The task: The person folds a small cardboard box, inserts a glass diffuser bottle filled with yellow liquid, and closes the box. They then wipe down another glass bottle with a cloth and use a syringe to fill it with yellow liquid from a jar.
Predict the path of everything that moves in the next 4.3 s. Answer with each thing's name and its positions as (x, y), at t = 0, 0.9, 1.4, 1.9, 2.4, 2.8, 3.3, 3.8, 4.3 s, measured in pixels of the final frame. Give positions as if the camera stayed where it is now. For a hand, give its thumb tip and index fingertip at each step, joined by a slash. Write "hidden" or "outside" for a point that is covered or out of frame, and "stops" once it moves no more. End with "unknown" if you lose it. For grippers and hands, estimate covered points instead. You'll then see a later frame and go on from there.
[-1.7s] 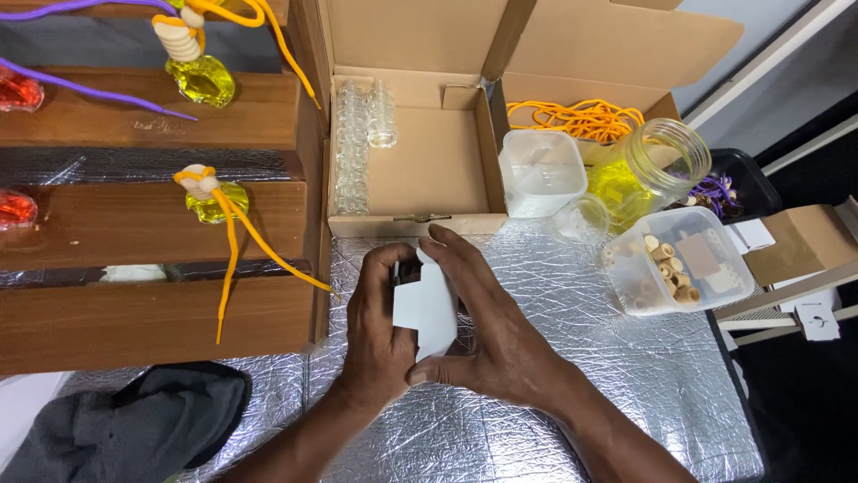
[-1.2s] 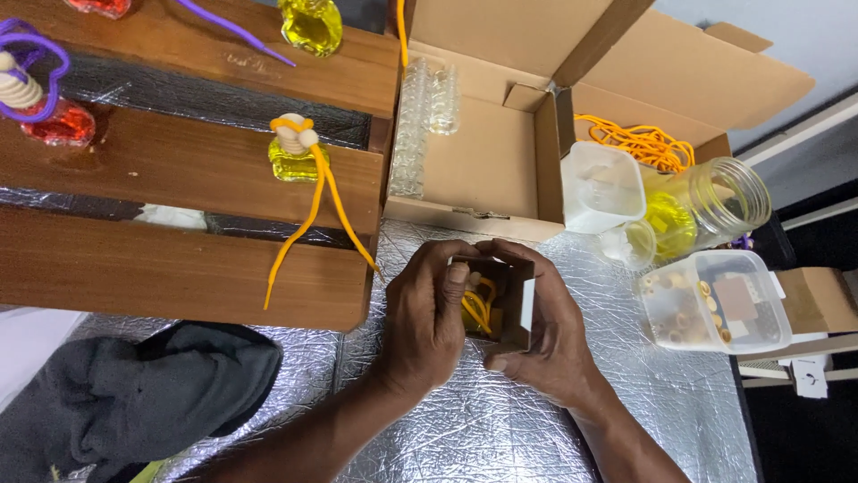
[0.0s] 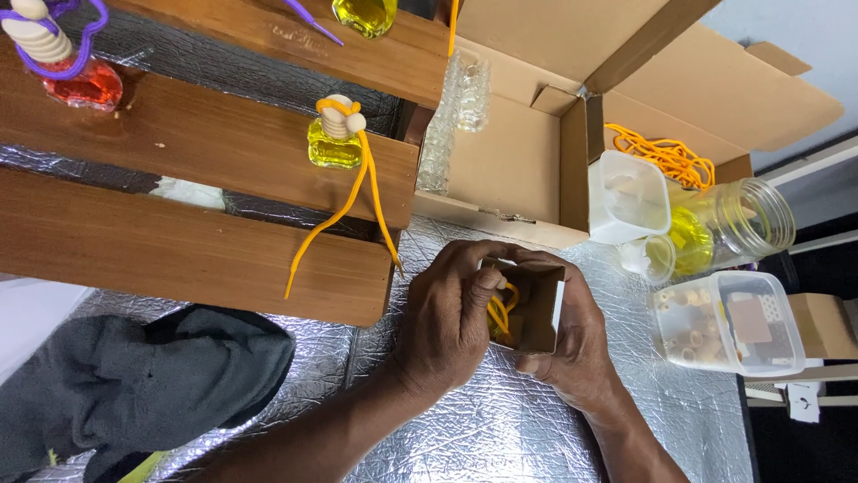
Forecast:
small white cardboard box: (520, 307) (527, 304) (526, 304) (522, 309) (517, 306) (524, 303) (524, 302) (517, 300) (515, 287)
left hand: (488, 267)/(507, 251) (476, 254)/(499, 248) (485, 258)/(500, 249) (485, 254)/(500, 261) (491, 260)/(508, 252) (485, 253)/(506, 256) (486, 253)/(506, 248) (491, 256)/(513, 230) (567, 303)/(520, 204)
right hand: (525, 363)/(523, 257) (535, 357)/(528, 257) (526, 357)/(525, 256) (527, 363)/(522, 264) (514, 355)/(517, 248) (527, 354)/(532, 242) (528, 346)/(533, 256) (507, 354)/(523, 240) (512, 348)/(531, 230)

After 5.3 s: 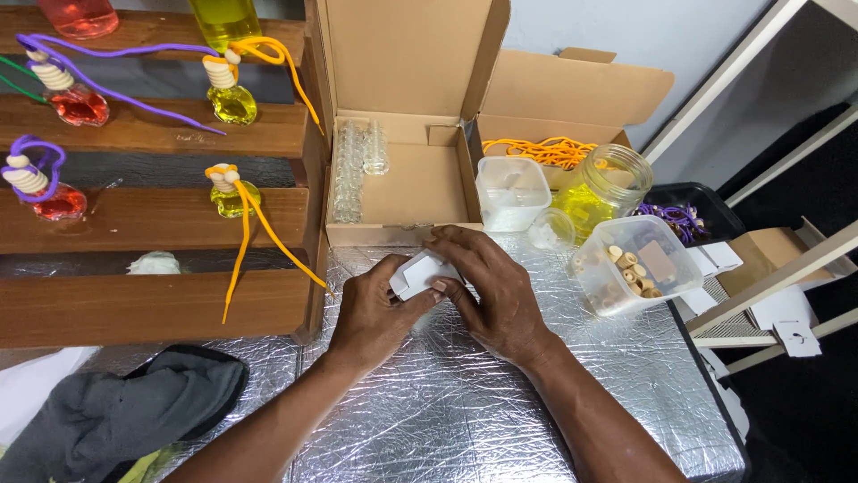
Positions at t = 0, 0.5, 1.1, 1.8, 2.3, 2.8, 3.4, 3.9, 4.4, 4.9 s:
small white cardboard box: (421, 276) (419, 288) (434, 286) (443, 294) (438, 293) (435, 295) (434, 294) (438, 294) (413, 258) (430, 262)
left hand: (441, 299)/(432, 278) (437, 304)/(427, 286) (453, 306)/(434, 282) (463, 312)/(449, 263) (455, 325)/(441, 261) (451, 325)/(439, 261) (450, 326)/(439, 262) (445, 323)/(446, 271) (416, 263)/(410, 237) (433, 253)/(417, 246)
right hand: (437, 277)/(428, 241) (426, 286)/(423, 265) (450, 277)/(448, 281) (459, 265)/(465, 272) (452, 281)/(449, 266) (445, 294)/(440, 266) (446, 296)/(437, 276) (443, 292)/(447, 261) (420, 252)/(423, 237) (425, 240)/(423, 210)

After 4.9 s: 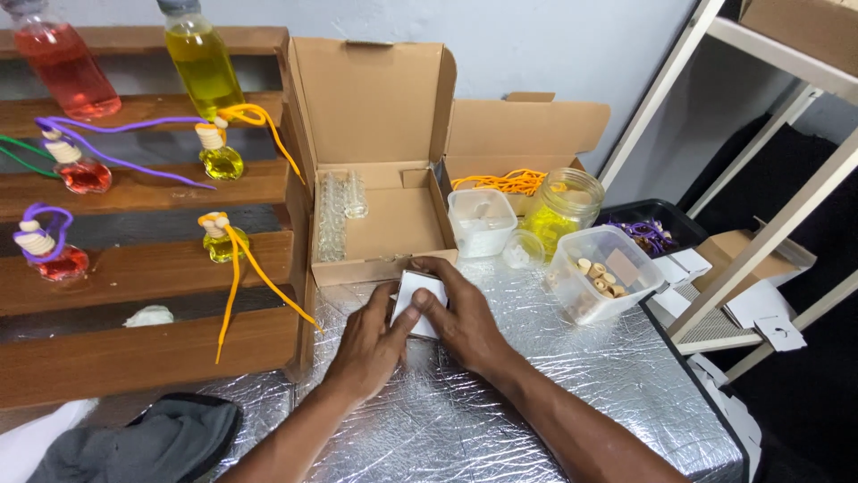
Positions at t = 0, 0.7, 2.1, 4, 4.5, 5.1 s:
small white cardboard box: (420, 305) (417, 305) (726, 413) hidden hidden hidden
small clear glass bottle: (355, 209) (355, 209) (355, 209) (355, 209) (380, 206) (408, 201)
gray and green cloth: (141, 443) (141, 443) (141, 443) (141, 443) (141, 443) (188, 421)
left hand: (421, 295)/(407, 292) (413, 288)/(416, 274) (416, 309)/(422, 313) unknown
right hand: (412, 284)/(409, 258) (427, 260)/(418, 278) (728, 421)/(725, 430) (547, 317)/(521, 288) (407, 185)/(399, 175) (418, 206)/(414, 195)

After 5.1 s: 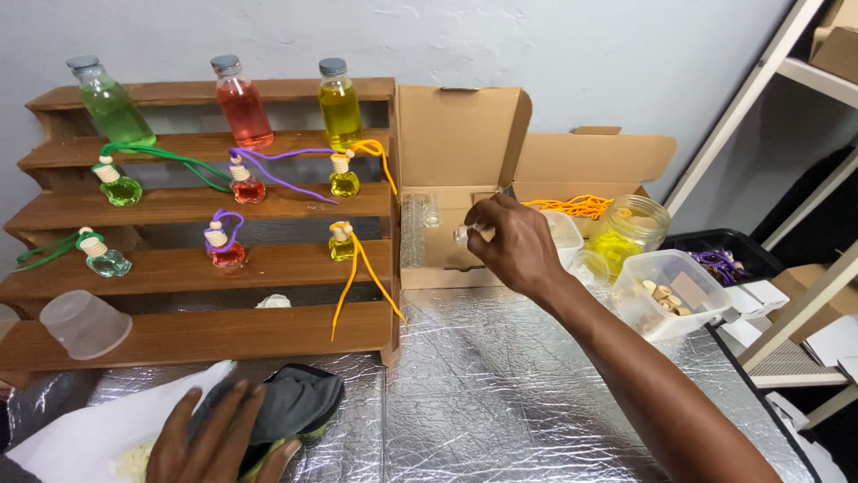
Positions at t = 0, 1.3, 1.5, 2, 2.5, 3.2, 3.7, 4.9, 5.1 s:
small clear glass bottle: (468, 235) (517, 271) (485, 300) (455, 311) hidden hidden hidden hidden hidden
gray and green cloth: (268, 416) (523, 390) (523, 390) (514, 390) (490, 330) (496, 330) (498, 330) (500, 329) (504, 326)
left hand: (280, 446)/(259, 400) (490, 331)/(462, 287) (477, 318)/(477, 292) (454, 319)/(452, 313) (458, 365)/(455, 380) (481, 344)/(480, 362) (479, 349)/(468, 363) (482, 346)/(485, 354) (477, 337)/(492, 332)
right hand: (474, 237)/(470, 227) (509, 275)/(505, 254) (486, 307)/(480, 281) (491, 400)/(513, 393) (464, 360)/(448, 313) (477, 315)/(494, 330) (472, 314)/(489, 330) (474, 305)/(484, 327) (497, 286)/(498, 280)

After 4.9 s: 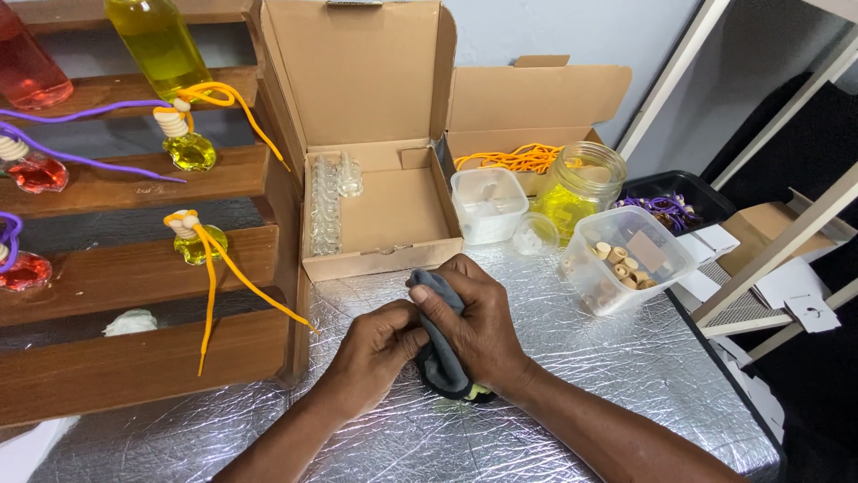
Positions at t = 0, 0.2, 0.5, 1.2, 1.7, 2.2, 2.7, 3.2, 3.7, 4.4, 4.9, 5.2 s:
small clear glass bottle: hidden hidden hidden (405, 297) (396, 290) (396, 298) (385, 297) (384, 302) (389, 293) (394, 304) (372, 295) (381, 307)
gray and green cloth: (441, 339) (448, 328) (412, 345) (438, 320) (437, 313) (437, 311) (432, 315) (429, 327) (423, 356) (423, 323) (417, 347) (431, 318)
left hand: (432, 332)/(437, 340) (425, 324)/(443, 313) (399, 307)/(413, 307) (390, 298)/(414, 281) (372, 286)/(404, 273) (382, 291)/(403, 279) (367, 282)/(380, 280) (359, 274)/(390, 276) (372, 284)/(404, 292) (377, 287)/(409, 297) (349, 273)/(384, 283) (361, 283)/(394, 295)
right hand: (417, 289)/(431, 312) (443, 261)/(446, 252) (403, 310)/(415, 305) (429, 273)/(439, 271) (434, 262)/(442, 261) (430, 263)/(438, 265) (416, 281)/(424, 283) (409, 290)/(419, 293) (387, 321)/(404, 323) (417, 283)/(427, 290) (402, 312)/(413, 315) (419, 277)/(426, 282)

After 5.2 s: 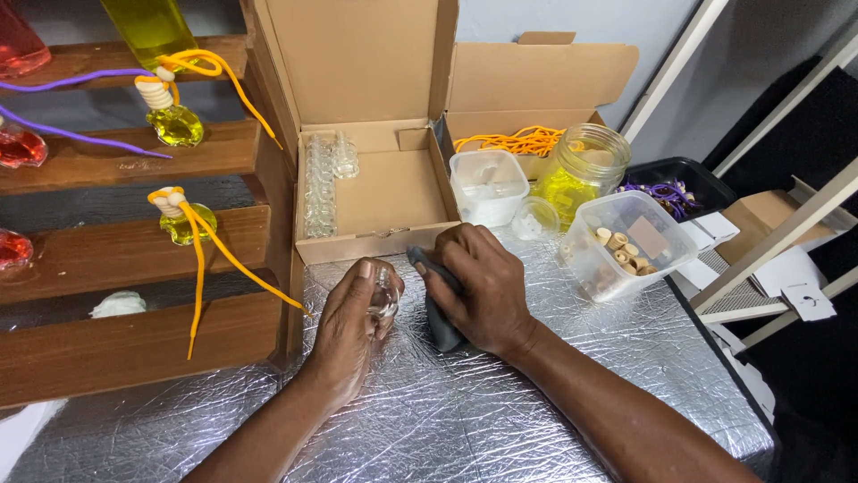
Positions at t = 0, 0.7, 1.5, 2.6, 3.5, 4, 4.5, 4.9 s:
gray and green cloth: (441, 309) (422, 342) (431, 353) (436, 330) (423, 335) (427, 334) stops
left hand: (363, 269)/(397, 281) (368, 270)/(390, 281) (373, 267)/(408, 274) (354, 262)/(398, 247) (356, 267)/(386, 274) (350, 262)/(374, 267) (388, 278)/(405, 269) (385, 275)/(404, 268)
right hand: (423, 263)/(431, 268) (392, 303)/(407, 303) (387, 315)/(400, 313) (410, 284)/(428, 283) (391, 316)/(395, 317) (392, 299)/(404, 302) (401, 284)/(408, 284) (396, 283)/(411, 285)

